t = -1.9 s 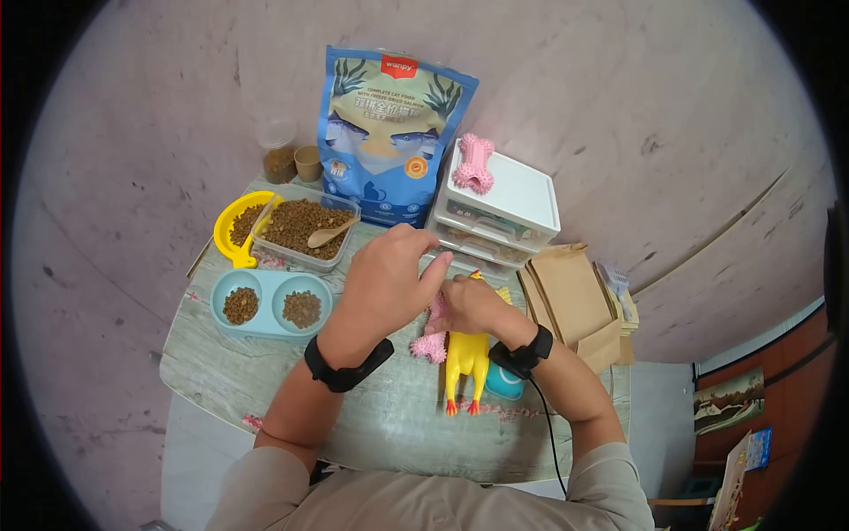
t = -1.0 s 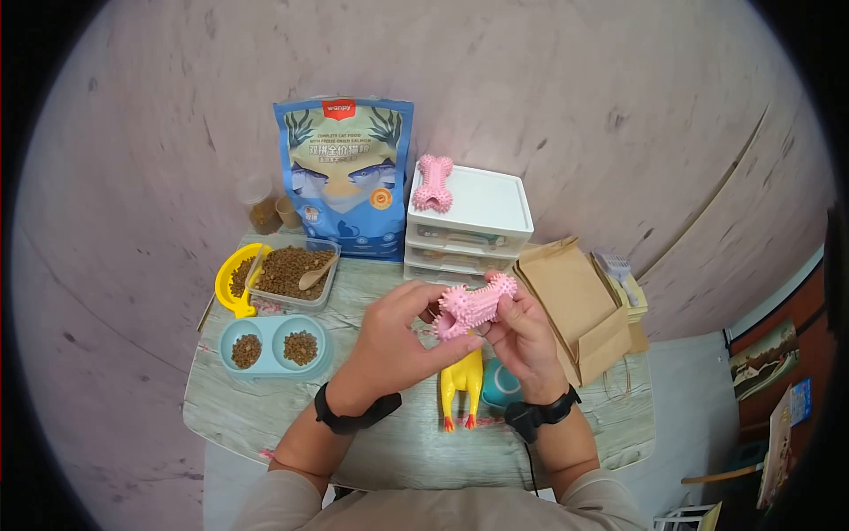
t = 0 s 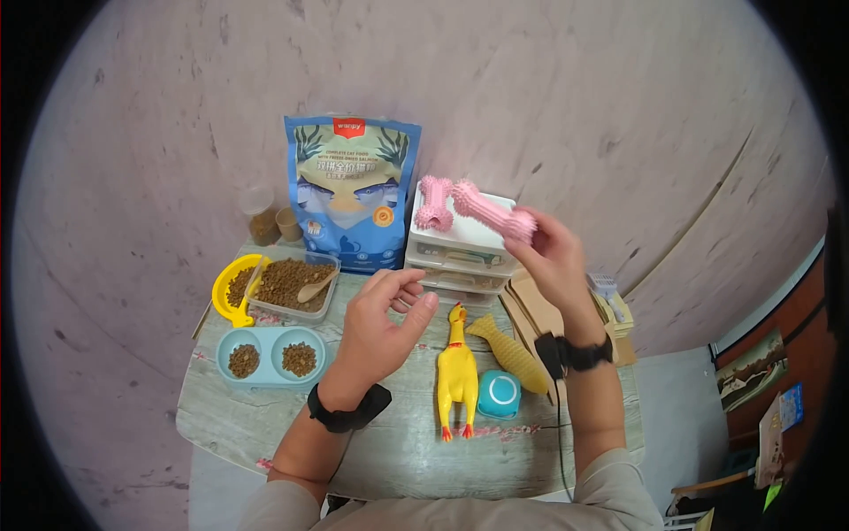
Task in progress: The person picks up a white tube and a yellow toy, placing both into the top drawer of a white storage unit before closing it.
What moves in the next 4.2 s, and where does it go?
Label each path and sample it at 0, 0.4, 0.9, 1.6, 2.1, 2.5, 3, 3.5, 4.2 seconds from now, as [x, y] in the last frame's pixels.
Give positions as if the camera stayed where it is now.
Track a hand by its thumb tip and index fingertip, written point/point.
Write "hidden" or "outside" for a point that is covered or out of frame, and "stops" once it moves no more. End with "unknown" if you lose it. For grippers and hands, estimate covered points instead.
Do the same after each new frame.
pink spiky bone toy: [494, 212] [466, 203] [468, 206] stops
teal silicone pet brush: [499, 394] [499, 394] [499, 394] [499, 394] [499, 394] [499, 394] [499, 394] [492, 393] [495, 327]
yellow plush fish toy: [512, 354] [512, 354] [512, 354] [512, 354] [512, 354] [518, 342] [494, 335] [524, 338] [524, 338]
yellow rubber chicken: [456, 373] [456, 373] [456, 373] [456, 373] [456, 373] [456, 373] [435, 385] [431, 386] [441, 389]
left hand: [432, 301]/[422, 277] [423, 301]/[415, 283] [428, 303]/[418, 285] [425, 303]/[418, 287] [433, 317]/[426, 301] [448, 332]/[441, 316] [444, 366]/[435, 339] [441, 367]/[439, 335] [482, 376]/[479, 297]
right hand: [510, 242]/[512, 214] [476, 228]/[471, 204] [475, 228]/[469, 216] [468, 349]/[472, 319] [486, 363]/[491, 336] [515, 368]/[523, 346] [497, 358]/[499, 334] [494, 412]/[496, 372] [536, 300]/[498, 292]

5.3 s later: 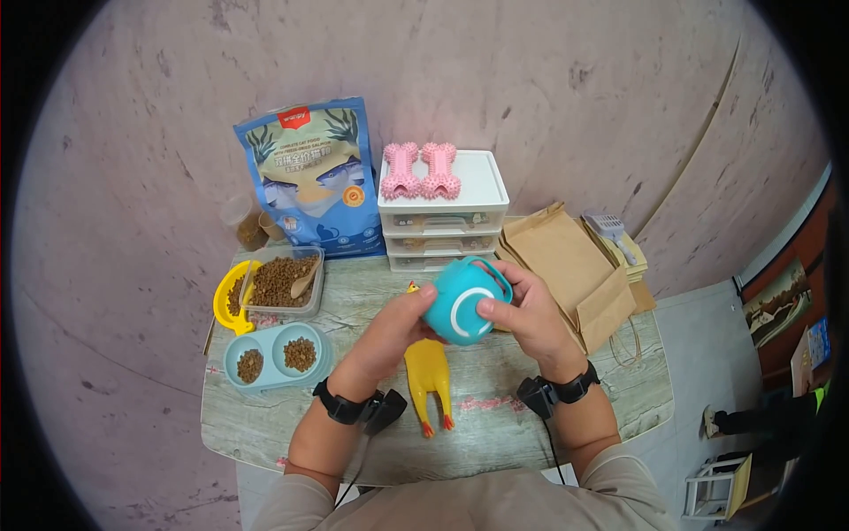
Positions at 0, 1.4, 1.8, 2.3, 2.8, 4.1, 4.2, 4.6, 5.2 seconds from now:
teal silicone pet brush: [466, 300] [448, 292] [448, 291] [449, 298] [446, 293] [478, 157] stops
yellow plush fish toy: [488, 309] [488, 309] [488, 309] [488, 309] [488, 309] [488, 309] [488, 309] [488, 309] [468, 310]
left hand: [430, 287]/[455, 290] [452, 304]/[440, 285] [459, 315]/[446, 284] [455, 317]/[445, 284] [453, 310]/[442, 283] [407, 278]/[411, 267] [408, 277]/[410, 270] [412, 282]/[410, 278] [429, 297]/[423, 286]
right hand: [478, 310]/[467, 270] [467, 323]/[474, 305] [468, 315]/[478, 305] [470, 312]/[477, 304] [466, 316]/[470, 293] [488, 139]/[491, 159] [484, 144]/[498, 171] [487, 145]/[497, 171] [497, 336]/[504, 311]

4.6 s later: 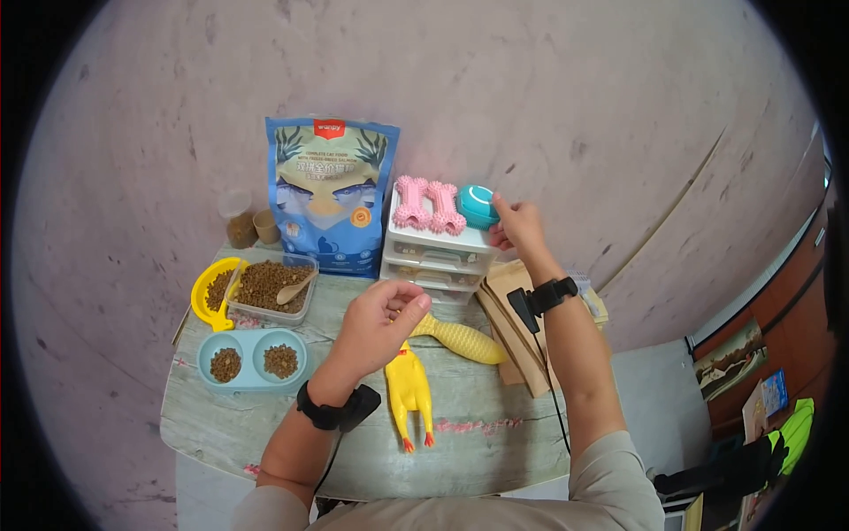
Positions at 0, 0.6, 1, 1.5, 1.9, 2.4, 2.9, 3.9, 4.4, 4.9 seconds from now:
yellow plush fish toy: [460, 340] [453, 337] [475, 348] stops
brown paper bag: [523, 316] [523, 316] [535, 315] [566, 331] [567, 337] [503, 318] [512, 335] [546, 331] [556, 344] [565, 329]
left hand: [427, 304]/[421, 300] [434, 320]/[427, 310] [436, 324]/[425, 312] [447, 336]/[440, 323] [478, 395]/[495, 364] [470, 357]/[477, 346] [463, 355]/[462, 347] [552, 376]/[560, 359] [528, 339]/[533, 313] [513, 327]/[524, 303]
right hand: [493, 195]/[496, 220] [476, 365]/[484, 344] [550, 347]/[565, 335] [652, 330]/[658, 320] [668, 313]/[669, 303] [577, 373]/[602, 334] [569, 371]/[571, 358] [619, 331]/[627, 334] [601, 325]/[606, 328] [620, 349]/[626, 352]

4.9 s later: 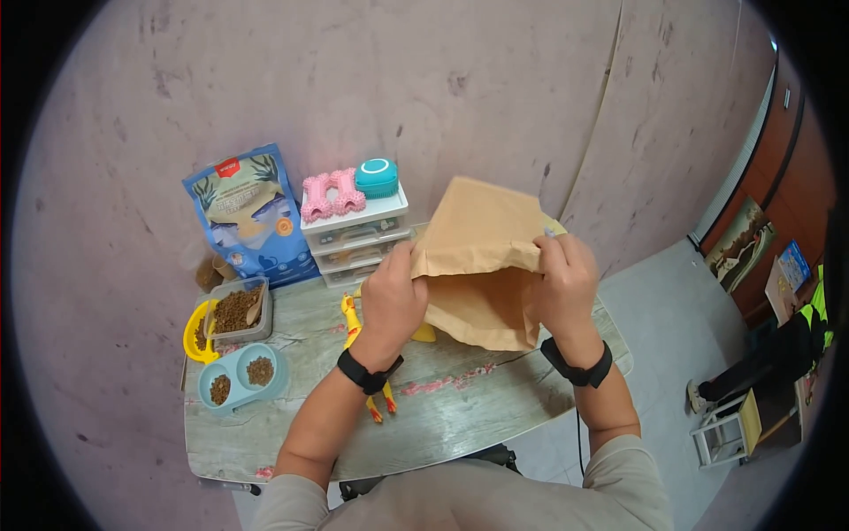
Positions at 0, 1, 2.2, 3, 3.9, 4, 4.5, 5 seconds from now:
yellow plush fish toy: [423, 332] [382, 305] [384, 293] [391, 288] [388, 279] [400, 292] [428, 300] hidden
brown paper bag: [483, 260] [473, 242] [473, 242] [473, 242] [486, 244] [483, 241] [477, 245] [467, 256]
left hand: [416, 274]/[415, 248] [365, 310]/[353, 295] [394, 317]/[373, 290] [400, 308]/[394, 292] [391, 309]/[384, 305] [398, 325]/[392, 298] [417, 336]/[410, 305] [453, 340]/[448, 309]
right hand: [543, 261]/[548, 263] [401, 334]/[397, 298] [402, 259]/[387, 279] [410, 260]/[404, 269] [493, 280]/[491, 267] [497, 255]/[496, 245] [475, 247]/[481, 251] [459, 266]/[465, 264]

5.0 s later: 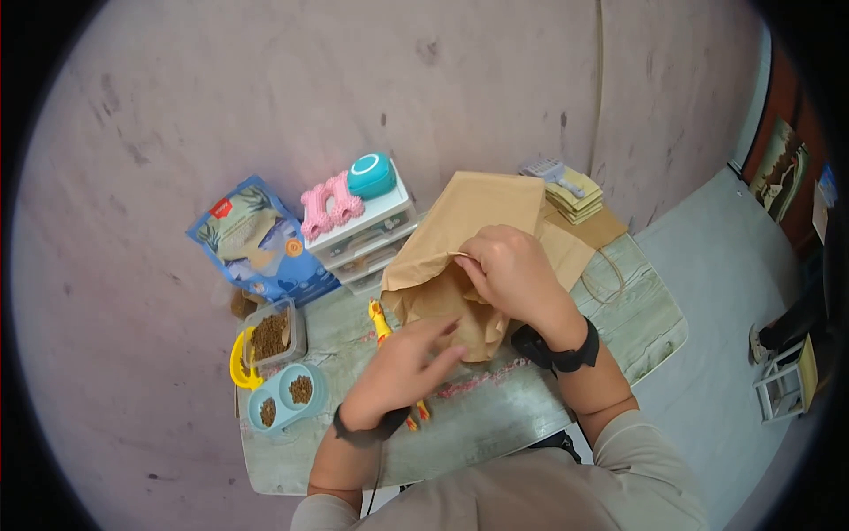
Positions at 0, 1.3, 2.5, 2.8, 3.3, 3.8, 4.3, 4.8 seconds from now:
yellow rubber chicken: [397, 364] [457, 302] [450, 314] [386, 329] [435, 413] [457, 328] [444, 313] [423, 289]
brown paper bag: [467, 252] [454, 265] [454, 265] [454, 265] [439, 290] [433, 302] [447, 294] [411, 307]
left hand: [466, 349]/[457, 314] [470, 333]/[427, 271] [462, 333]/[456, 310] [390, 343]/[386, 324] [421, 434]/[427, 427] [454, 353]/[442, 326] [400, 325]/[386, 315] [337, 258]/[361, 265]
right hand: [465, 261]/[473, 257] [430, 237]/[430, 245] [455, 205]/[438, 208] [455, 345]/[446, 301] [474, 305]/[476, 302] [475, 317]/[476, 313] [504, 355]/[486, 337] [523, 257]/[512, 242]

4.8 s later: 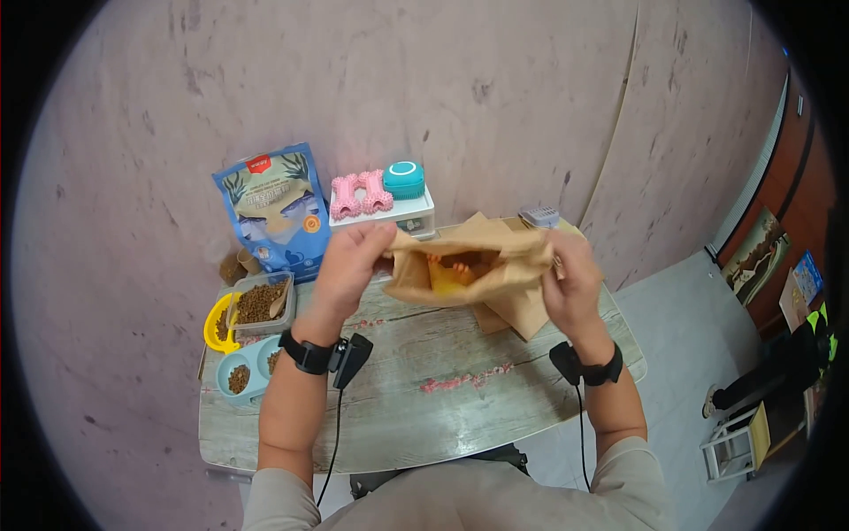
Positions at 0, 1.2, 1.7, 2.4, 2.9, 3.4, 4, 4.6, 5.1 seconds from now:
brown paper bag: [467, 269] [470, 300] [461, 299] [473, 298] [488, 300] [495, 303] [494, 306] [478, 302] [427, 305]
left hand: [391, 229]/[405, 243] [417, 286]/[398, 284] [425, 290]/[393, 231] [453, 340]/[440, 326] [452, 267]/[450, 237] [466, 257]/[448, 251] [450, 259]/[445, 244] [434, 257]/[428, 234] [452, 314]/[441, 295]
right hand: [538, 263]/[536, 247] [545, 259]/[552, 238] [523, 269]/[525, 231] [547, 261]/[548, 248] [570, 266]/[566, 253] [580, 280]/[569, 279] [512, 277]/[532, 276] [516, 276]/[526, 278] [451, 316]/[433, 290]

